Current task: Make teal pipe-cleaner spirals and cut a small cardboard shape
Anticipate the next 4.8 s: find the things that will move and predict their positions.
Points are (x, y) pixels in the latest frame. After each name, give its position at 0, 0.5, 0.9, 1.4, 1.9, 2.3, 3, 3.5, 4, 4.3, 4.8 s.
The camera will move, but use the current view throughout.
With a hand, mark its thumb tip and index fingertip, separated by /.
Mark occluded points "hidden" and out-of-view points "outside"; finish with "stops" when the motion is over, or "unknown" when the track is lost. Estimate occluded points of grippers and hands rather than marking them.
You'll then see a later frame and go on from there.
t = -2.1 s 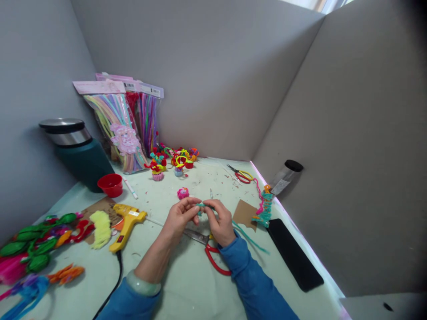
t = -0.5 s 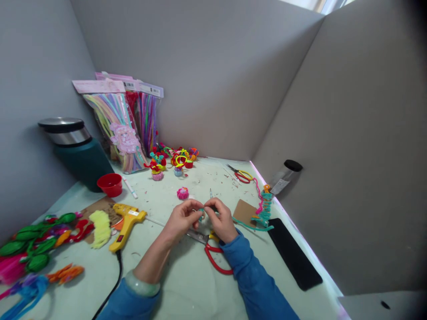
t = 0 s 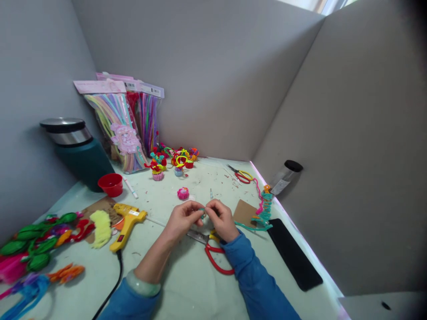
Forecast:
long teal pipe cleaner: (236, 223) (235, 222) (221, 198) (231, 220) (231, 219) (215, 192) (228, 195) (211, 205) (206, 210) (205, 212) (199, 214)
left hand: (206, 212)/(204, 210) (203, 208)/(202, 207) (197, 203)/(195, 202) (203, 208)/(200, 206) (199, 203)/(196, 202) (192, 201)/(190, 199) (195, 205)/(193, 203) (196, 204)/(194, 202) (200, 206)/(199, 204) stops
right hand: (207, 208)/(207, 213) (207, 209)/(204, 212) (204, 214)/(202, 213) (204, 211)/(202, 215) (202, 211)/(200, 214) (209, 203)/(207, 198) (249, 190)/(249, 189) (223, 200)/(217, 196) (212, 205)/(205, 201) (210, 207)/(202, 203) (207, 215)/(201, 198)

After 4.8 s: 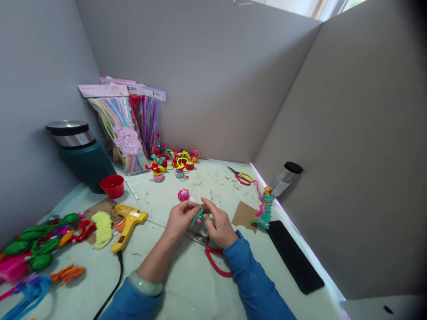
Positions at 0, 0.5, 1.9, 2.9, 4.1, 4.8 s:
long teal pipe cleaner: (199, 216) (208, 199) (187, 223) (212, 239) (225, 232) (226, 220)
right hand: (207, 217)/(202, 199) (200, 219)/(195, 212) (168, 265)/(157, 255) (214, 206)/(212, 204) (210, 212)/(211, 212) (209, 218)/(203, 215)

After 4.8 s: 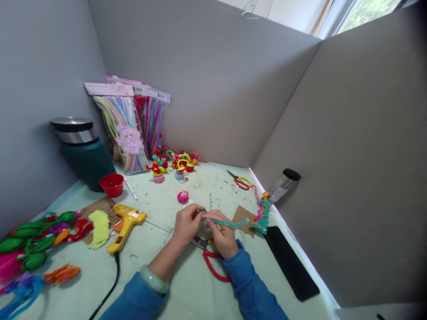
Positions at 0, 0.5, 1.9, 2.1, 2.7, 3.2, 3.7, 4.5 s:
long teal pipe cleaner: (225, 223) (226, 218) (223, 245) (222, 245) (221, 233) (224, 225) (223, 216) (222, 232)
right hand: (209, 221)/(203, 218) (211, 215)/(207, 212) (206, 221)/(199, 216) (203, 226)/(199, 217) (203, 228)/(196, 226) (209, 217)/(207, 216) (212, 216)/(211, 218) (210, 217)/(209, 220)

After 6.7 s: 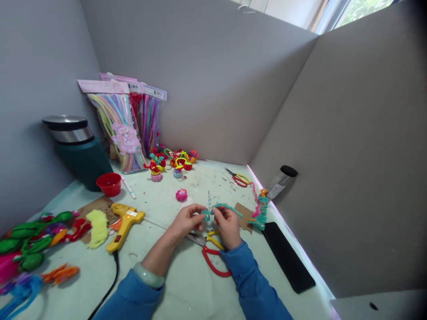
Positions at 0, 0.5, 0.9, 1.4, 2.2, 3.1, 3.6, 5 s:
long teal pipe cleaner: (225, 205) (224, 209) (218, 192) (239, 191) (234, 194) stops
small teal pipe-cleaner spiral: hidden hidden hidden (206, 218) (204, 215) (205, 218) (202, 224) (219, 193)
left hand: (208, 215)/(207, 212) (207, 215)/(205, 217) (205, 211)/(202, 214) (206, 213)/(205, 210) (204, 207)/(204, 211) (206, 212)/(203, 213) (207, 217)/(205, 215) (229, 291)/(240, 297)
right hand: (214, 208)/(214, 212) (214, 210)/(210, 212) (228, 203)/(224, 214) (237, 200)/(237, 197) (210, 212)/(210, 216) (208, 214)/(207, 217) (212, 216)/(210, 212) (239, 220)/(236, 203)

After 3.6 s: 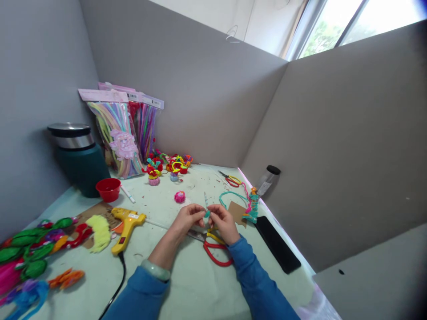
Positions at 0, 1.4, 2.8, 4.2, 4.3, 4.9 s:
small teal pipe-cleaner spiral: (207, 213) (217, 186) stops
brown cardboard piece: (238, 213) (232, 212) (205, 198) (205, 205) (204, 205) (205, 230)
large scissors with red and yellow handles: (207, 239) (207, 239) (208, 239) (220, 240) (222, 240) (236, 221)
light blue pen: (206, 200) (206, 200) (206, 200) (218, 227) (221, 222) (235, 207)
left hand: (207, 213)/(205, 212) (231, 274)/(240, 278) (194, 201)/(193, 202) (187, 197)/(188, 201) (186, 196)/(187, 202) (197, 206)/(197, 206)
right hand: (210, 212)/(209, 210) (234, 217)/(230, 201) (222, 250)/(214, 239) (216, 211)/(217, 209) (219, 209)/(220, 210) (235, 210)/(232, 203)

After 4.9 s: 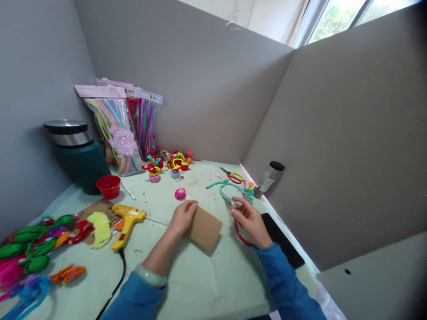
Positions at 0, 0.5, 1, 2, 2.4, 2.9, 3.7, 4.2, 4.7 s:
brown cardboard piece: (204, 228) (212, 237) (211, 230) (209, 228) stops
light blue pen: (235, 205) (238, 211) (228, 201) (221, 195) stops
left hand: (197, 204)/(197, 204) (218, 260)/(212, 237) (218, 243)/(212, 228) (215, 239)/(211, 229) (214, 239)/(212, 228) (214, 238)/(212, 228) (214, 240)/(211, 231) stops
right hand: (236, 208)/(233, 200) (230, 213)/(230, 220) (214, 205)/(212, 211) (212, 207)/(210, 216) (211, 207)/(209, 215) (212, 206)/(210, 213) (214, 205)/(212, 213) stops

